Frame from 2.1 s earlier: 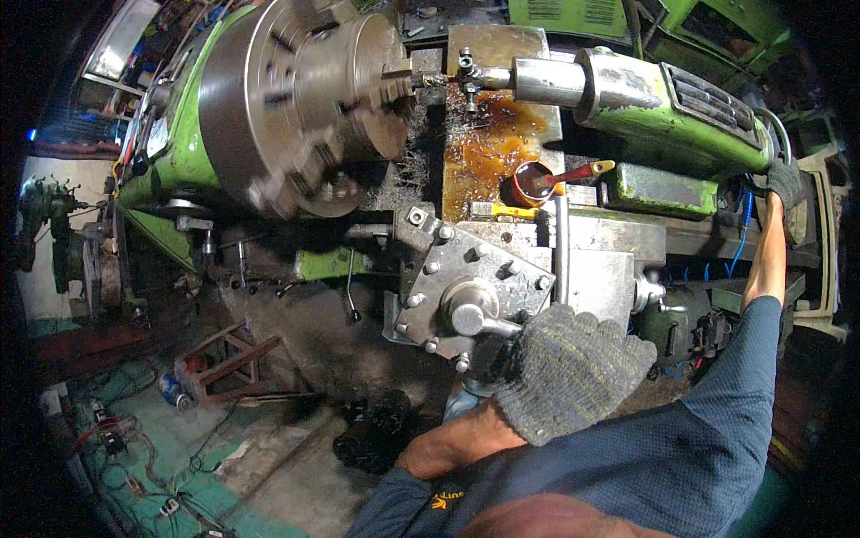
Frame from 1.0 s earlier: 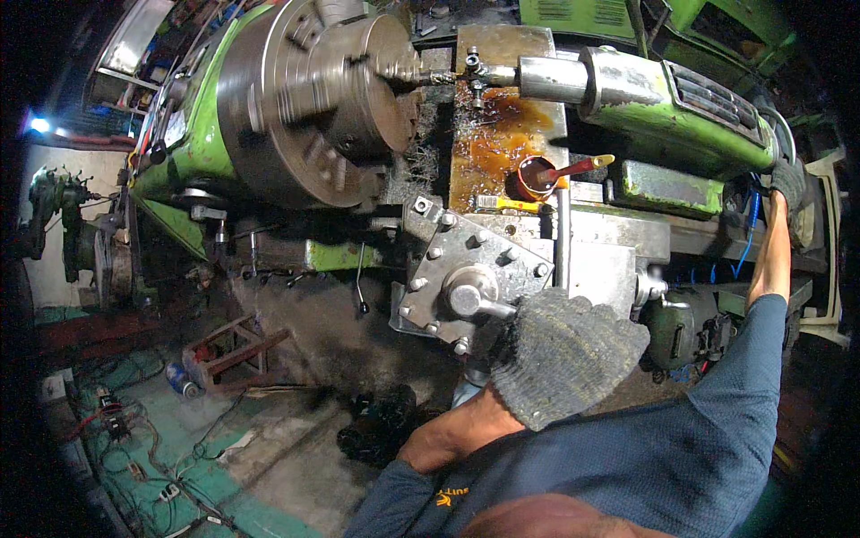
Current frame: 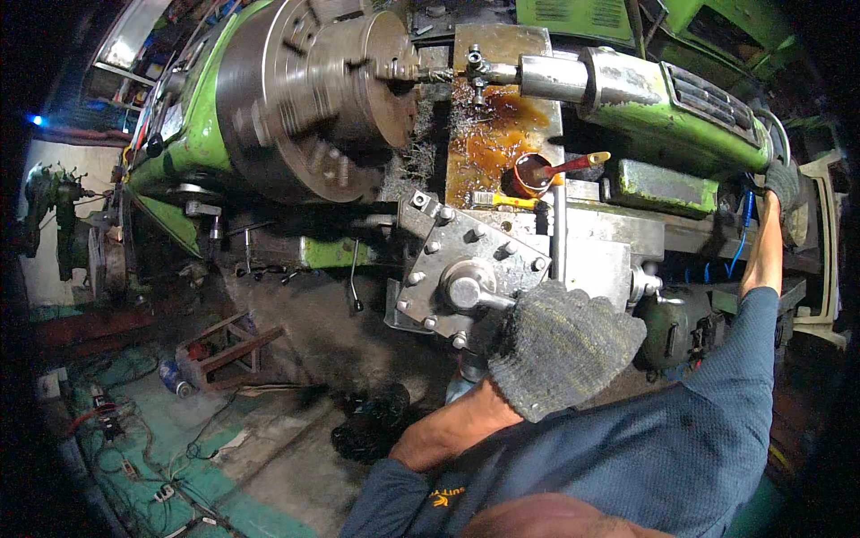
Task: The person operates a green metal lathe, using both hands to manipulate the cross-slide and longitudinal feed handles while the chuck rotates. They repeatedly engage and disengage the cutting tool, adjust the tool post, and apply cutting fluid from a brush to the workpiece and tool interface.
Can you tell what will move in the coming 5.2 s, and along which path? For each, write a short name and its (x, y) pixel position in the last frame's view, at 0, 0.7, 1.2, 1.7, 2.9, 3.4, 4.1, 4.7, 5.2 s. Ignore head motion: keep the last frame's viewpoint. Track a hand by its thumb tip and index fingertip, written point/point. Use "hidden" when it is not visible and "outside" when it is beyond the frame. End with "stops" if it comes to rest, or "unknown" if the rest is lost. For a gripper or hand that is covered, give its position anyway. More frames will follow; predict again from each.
blue air blow gun: (747, 204) (747, 204) (777, 222) (667, 112) (561, 94) (533, 66) (520, 66) (560, 82) (512, 74)
left hand: (617, 340)/(612, 335) (585, 307)/(576, 300) (572, 295)/(569, 278) (597, 270)/(572, 273) (603, 273)/(582, 274) (594, 272)/(571, 277) (588, 275)/(563, 286) (594, 268)/(574, 280) (589, 274)/(579, 262)
right hand: (766, 195)/(767, 197) (764, 182)/(769, 171) (751, 218)/(747, 220) (667, 148)/(654, 109) (586, 118)/(572, 85) (534, 103)/(537, 94) (520, 108)/(523, 93) (561, 108)/(545, 88) (513, 97)/(514, 87)

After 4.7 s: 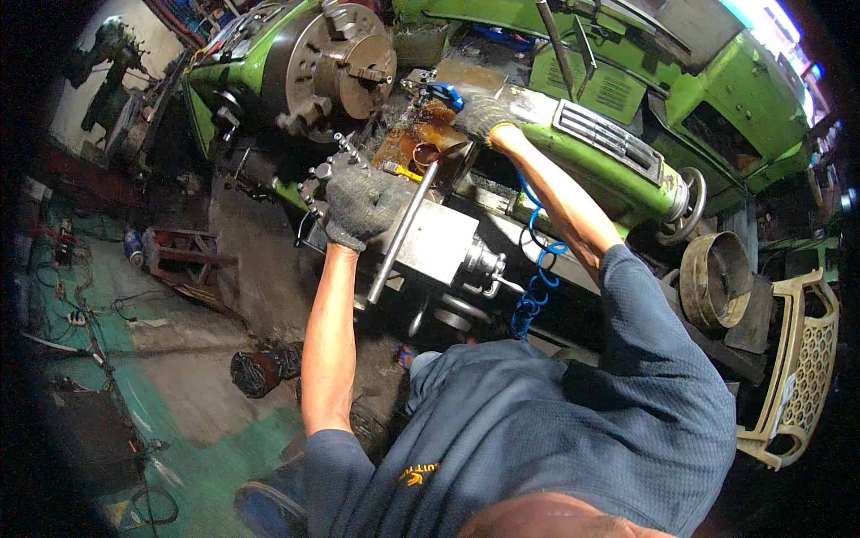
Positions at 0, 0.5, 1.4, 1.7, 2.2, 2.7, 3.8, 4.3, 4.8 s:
blue air blow gun: (446, 94) (431, 90) (450, 110) (669, 274) (679, 263) (667, 269) stops
red-handled oil brush: (442, 154) (442, 154) (442, 154) (442, 154) (442, 154) (442, 154) (422, 150) (434, 115) (436, 77)
thin control lever with black knob: (302, 225) (302, 225) hidden hidden hidden hidden (304, 202) (290, 199) (290, 199)
left hand: (403, 190)/(390, 196) (401, 194)/(398, 187) (398, 187)/(388, 194) (389, 195)/(384, 198) (386, 187)/(382, 189) (324, 203)/(318, 188) (306, 237)/(305, 236) (289, 230)/(292, 233) (306, 317)/(309, 320)
right hand: (456, 117)/(456, 105) (438, 109)/(446, 105) (471, 133)/(478, 113) (645, 283)/(661, 263) (666, 259)/(679, 260) (652, 268)/(668, 266) (429, 154)/(434, 146) (448, 111)/(456, 112) (443, 77)/(452, 80)

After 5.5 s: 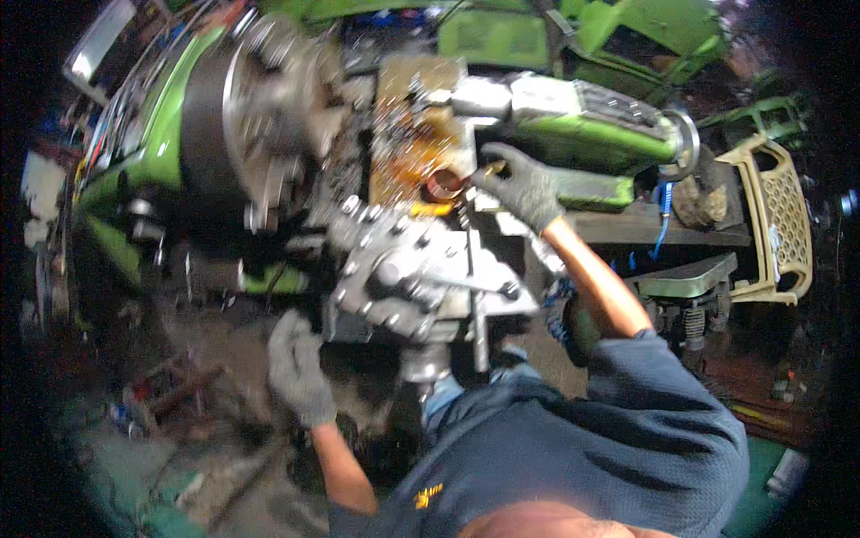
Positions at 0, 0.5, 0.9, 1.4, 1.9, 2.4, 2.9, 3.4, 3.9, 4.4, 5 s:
left hand: (304, 338)/(292, 319) (424, 275)/(395, 243) (422, 278)/(400, 245) (414, 304)/(393, 271) (415, 296)/(402, 275) (410, 291)/(376, 254) (357, 427)/(353, 423) (379, 464)/(380, 461) (219, 327)/(214, 314) (133, 128)/(131, 112) (135, 120)/(135, 112)
right hand: (488, 169)/(496, 154) (621, 183)/(621, 188) (627, 200)/(627, 206) (631, 210)/(631, 214) (626, 203)/(626, 207) (605, 179)/(609, 170) (458, 254)/(472, 240) (441, 260)/(472, 255) (450, 239)/(480, 247) (497, 214)/(508, 209) (561, 234)/(541, 242)

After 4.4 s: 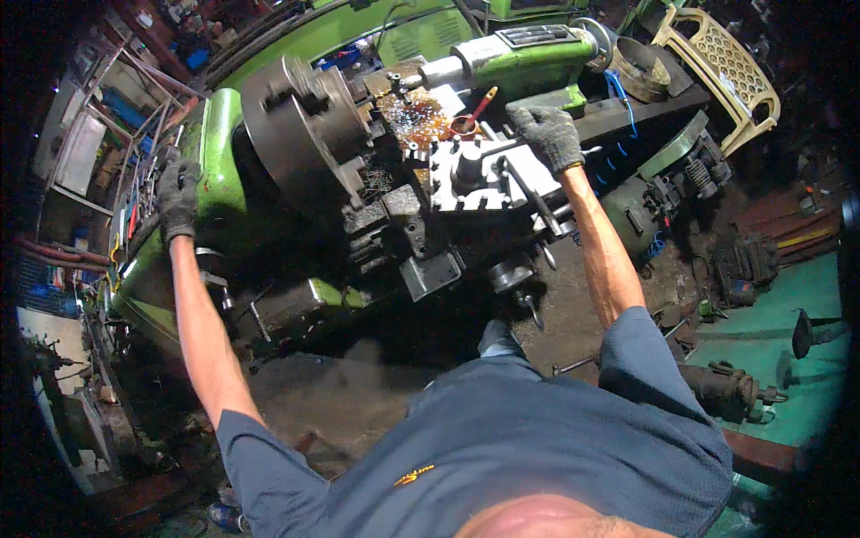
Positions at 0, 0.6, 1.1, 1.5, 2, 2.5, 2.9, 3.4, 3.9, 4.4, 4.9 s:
right hand: (518, 114)/(522, 114) (562, 120)/(553, 137) (531, 145)/(542, 147) (528, 150)/(534, 143) (530, 147)/(536, 143) (530, 148)/(536, 142) (530, 147)/(535, 143) (532, 148)/(536, 142) (533, 148)/(536, 143) (535, 158)/(539, 143) (532, 149)/(537, 145)

